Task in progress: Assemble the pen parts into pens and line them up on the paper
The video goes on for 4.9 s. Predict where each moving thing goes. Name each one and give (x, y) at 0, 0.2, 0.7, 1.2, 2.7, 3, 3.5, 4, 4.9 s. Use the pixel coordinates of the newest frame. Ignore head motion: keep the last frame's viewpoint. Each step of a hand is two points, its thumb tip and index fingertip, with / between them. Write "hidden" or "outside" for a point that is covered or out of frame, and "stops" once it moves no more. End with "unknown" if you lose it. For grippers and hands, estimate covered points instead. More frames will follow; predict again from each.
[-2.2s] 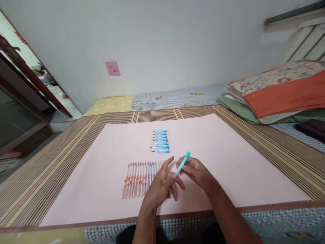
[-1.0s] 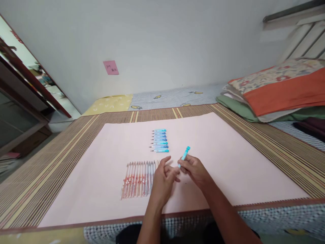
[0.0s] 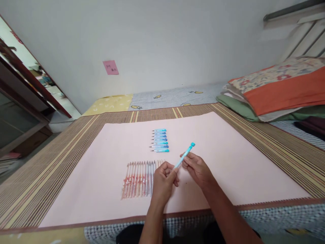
turquoise pen: (183, 158) (182, 157) (184, 159) (184, 159) (179, 159) (178, 158) (177, 159) (177, 159) (172, 165)
left hand: (180, 167)/(176, 173) (180, 167)/(176, 173) (177, 169)/(178, 174) (180, 165)/(179, 165) (175, 163)/(172, 165) (175, 163)/(172, 165) (173, 163)/(170, 164) (172, 162)/(170, 164) (153, 158)/(155, 160)
right hand: (183, 157)/(181, 157) (184, 156)/(181, 157) (183, 155)/(182, 158) (184, 154)/(184, 161) (195, 150)/(192, 144) (194, 151)/(190, 146) (191, 153)/(189, 146) (190, 154)/(188, 147) (174, 171)/(179, 176)

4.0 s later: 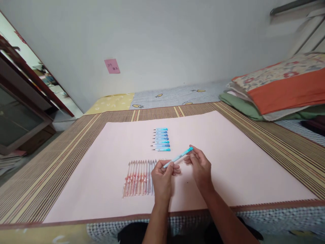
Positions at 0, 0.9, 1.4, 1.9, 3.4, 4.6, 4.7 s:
turquoise pen: (178, 158) (173, 164) (174, 177) (172, 178) stops
left hand: (173, 161)/(171, 163) (155, 156)/(157, 159) (149, 157)/(150, 159) (152, 157)/(152, 159) (148, 157)/(149, 159) stops
right hand: (191, 153)/(190, 146) (175, 170)/(180, 175) (174, 178)/(172, 168) (173, 175)/(170, 166) (179, 167)/(174, 165) (168, 153)/(165, 153) (167, 153)/(164, 154)

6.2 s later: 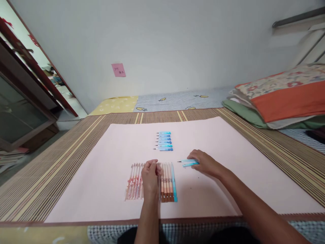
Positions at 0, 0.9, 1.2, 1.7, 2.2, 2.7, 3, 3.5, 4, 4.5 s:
pale blue pen front barrel: (188, 160) (186, 158) (185, 157) (173, 161) (164, 157) (163, 158) (164, 159) (167, 158) (169, 159) (170, 160)
white ink refill: (185, 161) (186, 161) (186, 161) (186, 161) (186, 161) (189, 156) (191, 151) (186, 151) (185, 151) (184, 156)
left hand: (156, 160)/(157, 161) (158, 159)/(158, 161) (160, 160)/(160, 162) (171, 163)/(172, 164) (163, 161)/(166, 159) (161, 161)/(165, 160) (162, 161)/(166, 160) (163, 161)/(165, 161) (166, 162)/(167, 160) (164, 160)/(165, 165)
right hand: (195, 165)/(189, 163) (197, 159)/(194, 159) (195, 159)/(192, 158) (177, 157)/(175, 156) (198, 158)/(195, 160) (200, 158)/(200, 158) (200, 149)/(199, 148) (200, 146)/(197, 148) (195, 148)/(194, 149) (197, 150)/(195, 152)

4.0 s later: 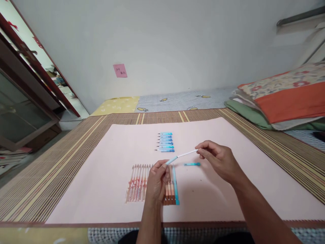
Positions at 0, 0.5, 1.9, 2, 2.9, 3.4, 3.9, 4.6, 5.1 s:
pale blue pen front barrel: (171, 161) (172, 162) (184, 174) (184, 176) (160, 165) (162, 166) (159, 166) (158, 168) (157, 169)
white ink refill: (187, 153) (187, 158) (186, 167) (185, 168) (159, 157) (161, 158) (157, 158) stops
turquoise pen top section: (192, 164) (192, 164) (192, 164) (192, 164) (192, 164) (192, 164) (192, 164) (175, 168) (176, 169)
left hand: (168, 164)/(168, 162) (165, 162)/(166, 167) (188, 183)/(189, 181) (189, 185)/(190, 181) (168, 167)/(167, 166) (171, 164)/(171, 167) (168, 164)/(167, 165) (168, 166)/(167, 169) (167, 166)/(165, 170)
right hand: (198, 150)/(197, 151) (200, 152)/(198, 154) (186, 162)/(185, 167) (183, 162)/(182, 165) (178, 156)/(176, 156) (175, 165)/(173, 168) (197, 166)/(192, 166) (176, 170)/(174, 170) (175, 170)/(174, 170)

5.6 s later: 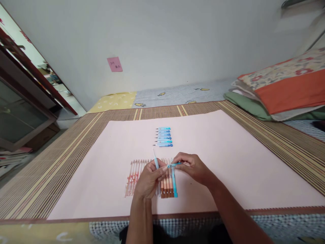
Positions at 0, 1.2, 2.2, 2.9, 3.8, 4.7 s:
pale blue pen front barrel: (157, 165) (161, 162) (171, 165) (176, 166) (172, 166) (172, 167)
white ink refill: (155, 155) (164, 154) (175, 161) hidden hidden hidden
turquoise pen top section: (176, 165) (179, 154) (185, 151) (183, 151) stops
left hand: (168, 166)/(164, 169) (164, 159)/(168, 162) (171, 167)/(175, 174) (176, 164)/(183, 171) (178, 165)/(176, 171) (178, 164)/(176, 169)
right hand: (175, 165)/(173, 166) (181, 153)/(180, 155) (184, 151)/(182, 151) (181, 158)/(177, 157) (173, 158)/(174, 160) (173, 159)/(173, 159)

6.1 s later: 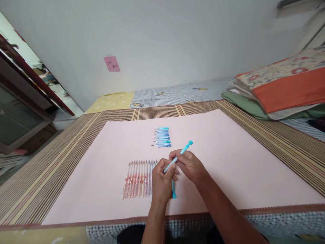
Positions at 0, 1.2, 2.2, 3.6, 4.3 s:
pale blue pen front barrel: (170, 165) (164, 165) (158, 162) stops
turquoise pen top section: (185, 148) (179, 149) (178, 151) stops
left hand: (177, 163)/(174, 167) (170, 160)/(170, 163) (163, 158)/(162, 160) (167, 157)/(167, 164) (160, 156)/(166, 165)
right hand: (177, 152)/(171, 156) (186, 146)/(183, 140) (185, 146)/(184, 148) (173, 152)/(173, 158) (169, 159)/(167, 153)

